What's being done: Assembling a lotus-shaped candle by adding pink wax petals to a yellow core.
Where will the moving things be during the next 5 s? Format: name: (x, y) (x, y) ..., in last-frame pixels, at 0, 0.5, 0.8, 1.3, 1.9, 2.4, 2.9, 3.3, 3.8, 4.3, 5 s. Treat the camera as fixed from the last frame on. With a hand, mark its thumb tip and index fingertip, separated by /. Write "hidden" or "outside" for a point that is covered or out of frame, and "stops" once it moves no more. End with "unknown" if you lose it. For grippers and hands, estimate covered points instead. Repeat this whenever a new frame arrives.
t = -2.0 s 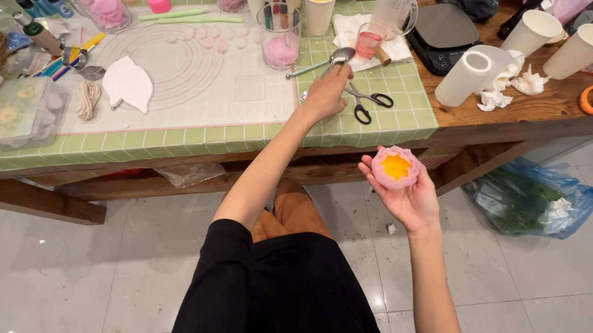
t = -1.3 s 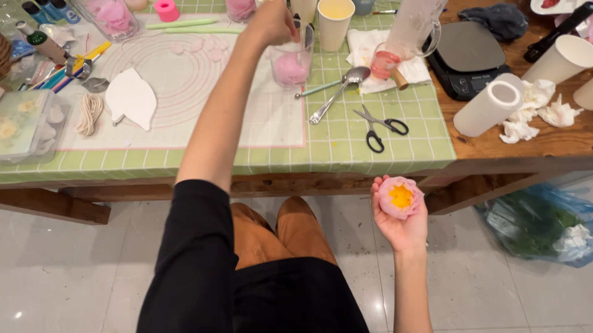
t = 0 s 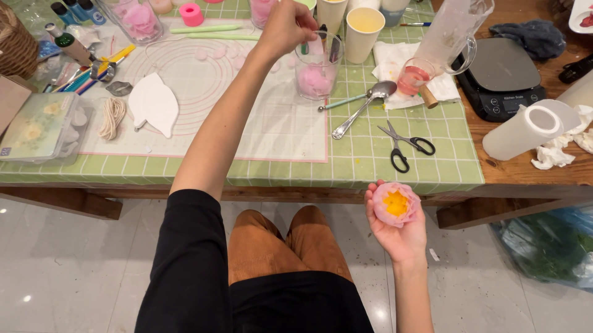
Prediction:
pink lotus candle with yellow core: (396, 204) (395, 205) (397, 206) (392, 203) (399, 204) (418, 206) (412, 202) (424, 216) (433, 229) (438, 228) (445, 224)
pink wax petal: hidden hidden hidden hidden hidden hidden (298, 22) (316, 89) (366, 122) (409, 57) (404, 70)
small pale pink wax petal: (243, 71) (243, 71) (255, 67) (256, 71) (258, 76) stops
left hand: (313, 34)/(313, 27) (250, 58)/(246, 55) (255, 70)/(252, 65) (330, 40)/(333, 36) (310, 72)/(314, 60) (307, 72)/(311, 59) (294, 22)/(293, 23) (311, 80)/(324, 75) (367, 111)/(365, 105) (409, 43)/(408, 38) (395, 58)/(400, 59)
right hand: (409, 191)/(382, 182) (406, 192)/(382, 183) (407, 192)/(383, 184) (403, 190)/(379, 181) (413, 191)/(389, 181) (432, 194)/(408, 182) (445, 198)/(414, 178) (456, 213)/(427, 188) (457, 226)/(431, 203) (463, 223)/(437, 202) (469, 223)/(447, 202)

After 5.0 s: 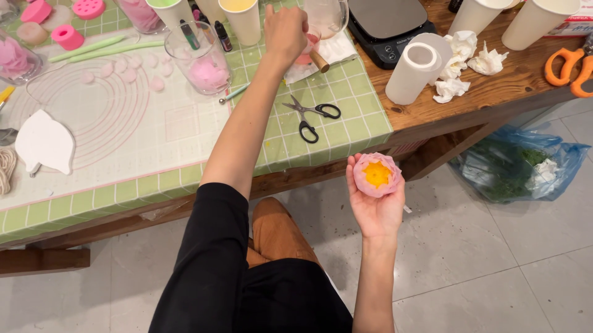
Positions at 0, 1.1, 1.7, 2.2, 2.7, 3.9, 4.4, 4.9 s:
pink lotus candle with yellow core: (377, 175) (370, 191) (368, 192) (371, 194) (371, 193) (376, 190) (370, 191) (370, 189)
pink wax petal: (310, 40) (350, 147) (354, 171) (363, 176) (361, 176) (374, 161) (369, 162) (369, 161)
left hand: (298, 30)/(303, 29) (345, 137)/(342, 133) (350, 156)/(352, 154) (359, 166)/(361, 160) (357, 164)/(360, 160) (340, 163)/(353, 148) (334, 170)/(349, 156) (330, 165)/(347, 154)
right hand: (396, 168)/(374, 155) (394, 176)/(362, 152) (396, 180)/(367, 163) (399, 181)/(372, 164) (399, 181)/(370, 162) (401, 183)/(373, 161) (394, 184)/(369, 165) (395, 186)/(369, 164)

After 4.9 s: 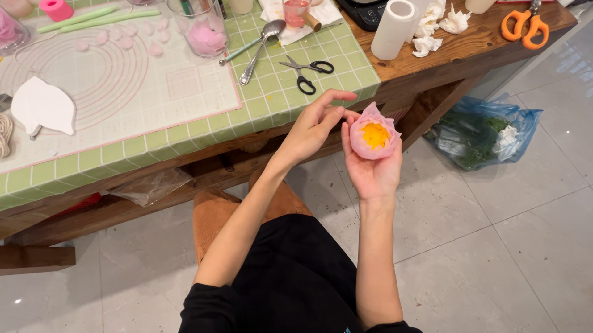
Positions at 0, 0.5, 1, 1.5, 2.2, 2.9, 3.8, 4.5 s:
pink wax petal: (372, 109) (375, 111) (378, 112) (379, 112) (381, 111) (381, 118) (381, 114) (383, 106)
left hand: (341, 109)/(355, 99) (343, 109)/(357, 100) (340, 102)/(352, 94) (302, 54)/(310, 46) (201, 24)/(192, 17) (181, 0)/(183, 9) outside outside

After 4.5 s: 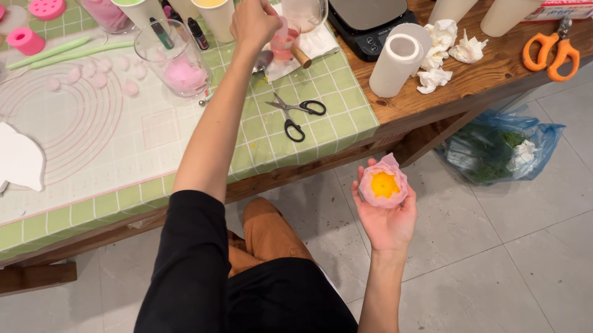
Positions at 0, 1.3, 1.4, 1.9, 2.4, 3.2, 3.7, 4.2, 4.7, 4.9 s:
pink lotus candle with yellow core: (384, 184) (376, 211) (377, 209) (375, 203) (373, 202) (372, 200) (369, 201) (371, 201) (374, 201) (377, 199)
pink wax petal: (389, 161) (391, 184) (392, 181) (390, 176) (387, 174) (386, 174) (383, 175) (385, 175) (388, 176) (392, 175)
pink wax petal: (282, 27) (367, 186) (366, 187) (367, 192) (366, 191) (363, 190) (360, 190) (362, 189) (366, 176) (369, 174)
left hand: (275, 23)/(271, 18) (358, 177)/(357, 172) (359, 179)/(358, 174) (359, 185)/(360, 180) (359, 185)/(358, 181) (359, 184)/(361, 180) (356, 184)/(357, 181) (359, 184)/(359, 183) (361, 177)/(366, 173) (346, 173)/(360, 161)
right hand: (405, 182)/(388, 161) (403, 199)/(375, 167) (406, 200)/(380, 172) (405, 197)/(382, 174) (403, 195)/(380, 175) (398, 191)/(371, 172) (396, 192)/(370, 171) (399, 191)/(371, 172) (399, 189)/(369, 169) (401, 189)/(379, 171)

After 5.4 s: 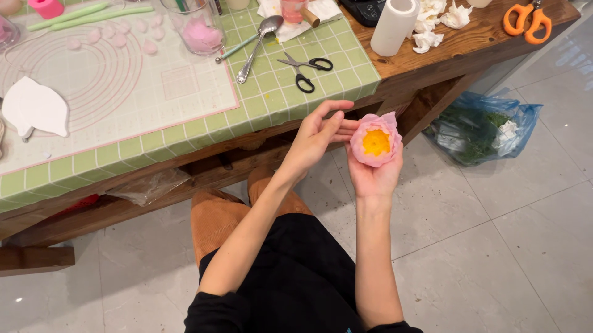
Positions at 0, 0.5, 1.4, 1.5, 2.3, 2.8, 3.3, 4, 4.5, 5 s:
pink lotus candle with yellow core: (375, 141) (371, 143) (369, 144) (368, 143) (362, 143) stops
left hand: (342, 112)/(353, 105) (342, 114)/(352, 111) (372, 116)/(370, 106) (370, 118)/(368, 107) (361, 115)/(361, 103) (353, 116)/(358, 105) (351, 115)/(357, 103) (354, 112)/(357, 103) (370, 111)/(369, 99) (369, 112)/(370, 101)
right hand: (397, 132)/(382, 120) (392, 133)/(370, 118) (390, 133)/(373, 120) (389, 133)/(373, 121) (381, 131)/(359, 121) (381, 131)/(361, 121) (380, 131)/(361, 121) stops

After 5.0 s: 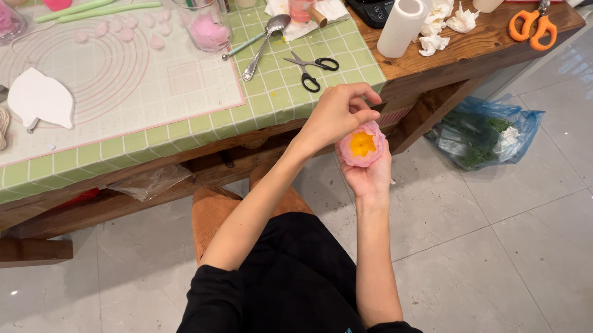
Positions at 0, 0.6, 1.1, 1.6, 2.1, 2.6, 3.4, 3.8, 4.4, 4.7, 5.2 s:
pink lotus candle with yellow core: (361, 143) (371, 138) (383, 142) (378, 147) (376, 145) (377, 147) (380, 146) (377, 147) (367, 131) stops
left hand: (374, 115)/(375, 103) (349, 101)/(354, 95) (346, 125)/(352, 116) (369, 127)/(370, 107) (371, 118)/(371, 112) (370, 117)/(371, 111) (347, 123)/(356, 108) (346, 122)/(355, 111) (358, 154)/(353, 91) (343, 145)/(366, 92) outside
right hand: (380, 131)/(364, 120) (392, 130)/(369, 118) (403, 135)/(382, 122) (401, 138)/(381, 123) (398, 137)/(382, 124) (399, 137)/(382, 124) (402, 137)/(386, 125) (401, 138)/(383, 125) (389, 130)/(362, 114) (389, 126)/(359, 111) (384, 120)/(360, 109)

